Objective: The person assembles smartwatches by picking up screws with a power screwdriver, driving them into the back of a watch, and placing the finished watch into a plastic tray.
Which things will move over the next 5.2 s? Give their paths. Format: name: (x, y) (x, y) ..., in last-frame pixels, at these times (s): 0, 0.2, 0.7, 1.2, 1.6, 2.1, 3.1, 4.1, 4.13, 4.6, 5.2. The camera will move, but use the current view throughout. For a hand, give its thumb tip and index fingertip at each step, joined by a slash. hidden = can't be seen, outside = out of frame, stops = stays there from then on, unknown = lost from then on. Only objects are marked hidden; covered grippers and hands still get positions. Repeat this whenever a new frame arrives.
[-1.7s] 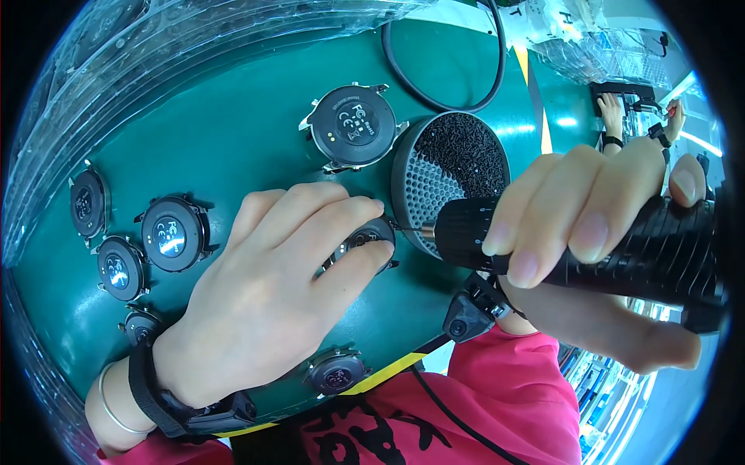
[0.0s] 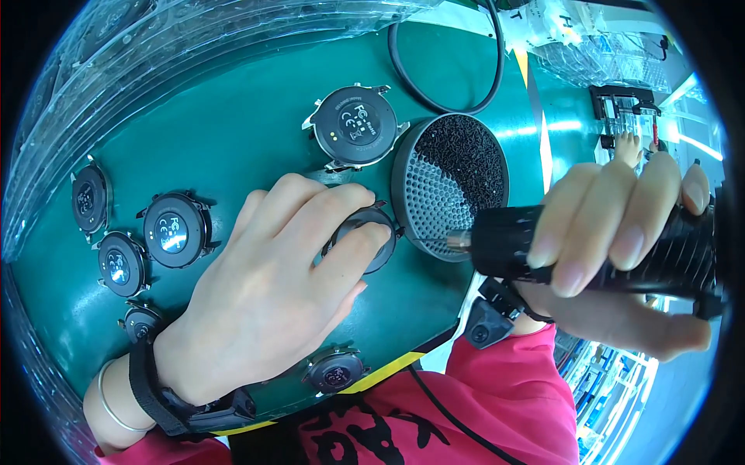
black power screwdriver: hidden (574, 259) (556, 308) (607, 208) (637, 192) (635, 204) (580, 280) (605, 184) (605, 185) (601, 194) (585, 264)
round black smartwatch body: (361, 239) (359, 239) (362, 241) (359, 236) (359, 125) stops
round black smartwatch body: hidden hidden hidden hidden hidden (328, 262) (359, 246) stops
left hand: (333, 290)/(378, 238) (331, 288)/(376, 236) (336, 291)/(376, 237) (328, 276)/(385, 211) (293, 216)/(353, 103) (307, 301)/(343, 268) (353, 287)/(373, 267) (342, 304)/(387, 254) (342, 305)/(387, 253) (338, 300)/(388, 251) (342, 301)/(383, 258)

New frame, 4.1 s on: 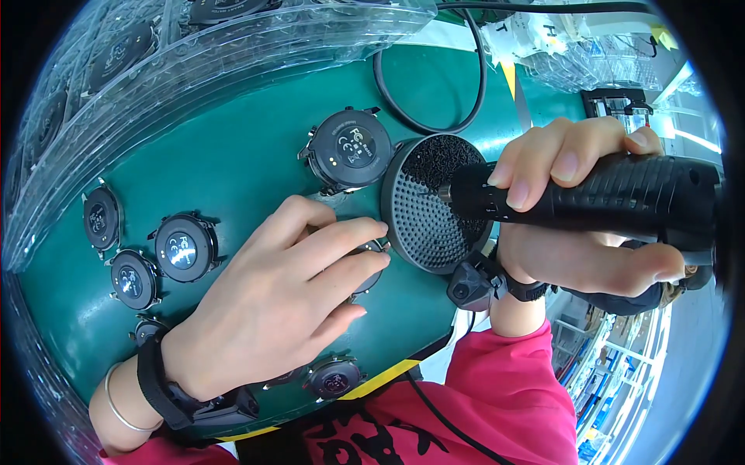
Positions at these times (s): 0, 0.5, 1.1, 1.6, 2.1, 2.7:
black power screwdriver: (582, 194) (579, 203) (557, 271) (545, 305) (581, 200) (575, 211)
left hand: (341, 316)/(381, 267) (338, 312)/(382, 265) (341, 312)/(378, 272) (349, 314)/(379, 276) (331, 311)/(373, 254) (324, 292)/(370, 266)
right hand: (663, 324)/(645, 129) (657, 339)/(653, 139) (625, 434)/(665, 174) (648, 409)/(672, 182) (665, 321)/(652, 140) (656, 344)/(658, 153)

